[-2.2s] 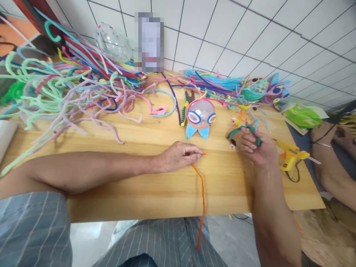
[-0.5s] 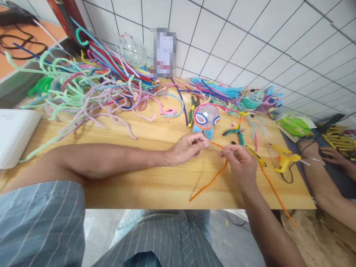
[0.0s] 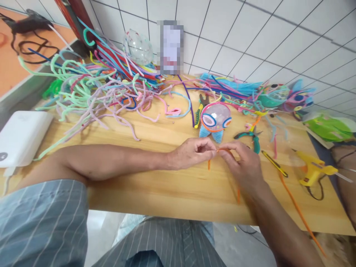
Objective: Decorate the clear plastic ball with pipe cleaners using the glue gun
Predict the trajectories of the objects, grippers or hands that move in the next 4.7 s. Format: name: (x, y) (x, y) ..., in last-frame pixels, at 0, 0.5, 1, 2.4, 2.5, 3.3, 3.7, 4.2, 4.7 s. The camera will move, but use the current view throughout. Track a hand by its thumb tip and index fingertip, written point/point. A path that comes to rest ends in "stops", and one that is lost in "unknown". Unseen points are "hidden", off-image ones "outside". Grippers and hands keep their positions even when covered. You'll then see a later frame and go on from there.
orange pipe cleaner: (229, 153) (210, 162) (208, 161) (234, 172) (233, 173) (238, 173) (230, 174) (225, 175) (199, 163)
left hand: (219, 155)/(214, 155) (212, 156)/(209, 158) (209, 156)/(208, 160) (215, 157)/(212, 158) (216, 156)/(211, 156) (214, 155)/(210, 156) (216, 150)/(210, 153) (216, 152)/(211, 156) (209, 132)/(211, 110)
right hand: (219, 150)/(217, 150) (215, 154)/(213, 157) (214, 154)/(214, 157) (217, 152)/(217, 156) (220, 151)/(217, 154) (220, 148)/(221, 154) (220, 149)/(218, 154) (217, 156)/(218, 156) (233, 141)/(234, 144)

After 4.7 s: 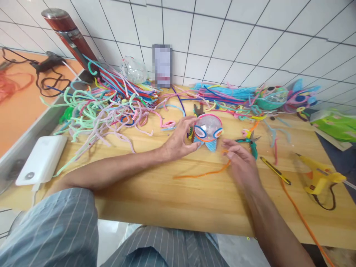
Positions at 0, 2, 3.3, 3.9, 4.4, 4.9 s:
clear plastic ball with pipe cleaner eyes and blue fins: (207, 128) (206, 135) (208, 134) stops
yellow hot glue gun: (322, 174) (323, 173) (242, 162) stops
left hand: (200, 144)/(201, 122) (208, 148)/(207, 122) stops
right hand: (225, 152)/(227, 154) (302, 166)/(317, 182) (235, 166)/(234, 158) stops

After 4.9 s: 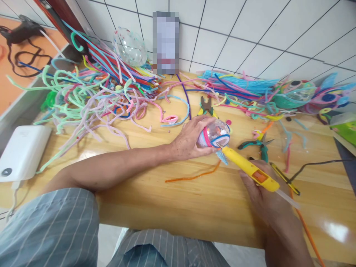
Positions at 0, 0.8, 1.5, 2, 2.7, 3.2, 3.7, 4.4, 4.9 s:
yellow hot glue gun: (252, 170) (251, 169) (254, 169) (255, 168) (329, 171) (267, 163) (263, 162) stops
right hand: (243, 172)/(243, 166) (243, 171)/(243, 166) (244, 171)/(244, 167) (244, 170)/(246, 170) (288, 169)/(283, 171) (250, 166)/(249, 166) stops

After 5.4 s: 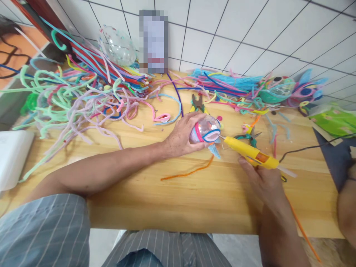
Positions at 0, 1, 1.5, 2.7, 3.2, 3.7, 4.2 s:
orange pipe cleaner: (190, 173) (190, 173) (190, 173) (190, 173) (186, 172) (242, 156) (229, 139)
yellow hot glue gun: (252, 153) (252, 153) (254, 152) (318, 156) (311, 158) stops
right hand: (240, 158)/(239, 159) (239, 158)/(240, 162) (241, 157)/(242, 160) (305, 159)/(312, 170) (178, 178)/(175, 175) (240, 159)/(241, 160) (218, 138)/(220, 140)

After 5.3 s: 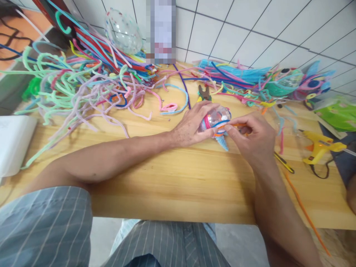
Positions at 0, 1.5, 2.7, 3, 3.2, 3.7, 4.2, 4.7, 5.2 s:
orange pipe cleaner: (234, 127) (226, 130) (227, 129) (227, 128) (226, 128) (225, 129) stops
left hand: (218, 134)/(221, 107) (218, 134)/(218, 109) (217, 136)/(218, 109) (217, 136)/(217, 109) (214, 136)/(221, 109) (212, 136)/(223, 113) (211, 136)/(223, 113) (213, 138)/(224, 113) (221, 136)/(225, 113)
right hand: (225, 124)/(227, 126) (230, 127)/(231, 129) (229, 126)/(231, 129) (229, 127)/(231, 129) (230, 128)/(230, 129) (229, 129)/(229, 132) stops

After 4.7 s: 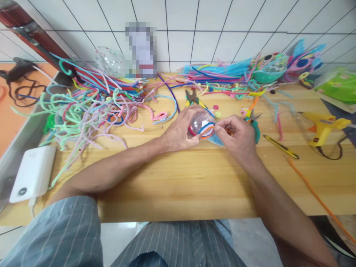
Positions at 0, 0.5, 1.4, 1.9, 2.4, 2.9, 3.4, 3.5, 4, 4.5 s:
orange pipe cleaner: (213, 128) (212, 128) (206, 127) (205, 131) (205, 131) (206, 132) (204, 133) stops
clear plastic ball with pipe cleaner eyes and blue fins: (201, 124) (200, 124) (196, 123) (196, 121) stops
left hand: (202, 137)/(207, 113) (208, 134)/(207, 112) (199, 127)/(202, 113) (199, 126)/(200, 110) (197, 127)/(198, 112) (197, 125)/(196, 110) (196, 123)/(190, 108) stops
right hand: (215, 126)/(216, 130) (214, 127)/(215, 131) (212, 131)/(204, 129) (209, 133)/(202, 132) (208, 133)/(201, 133) (206, 135)/(199, 132) (205, 137)/(197, 129) stops

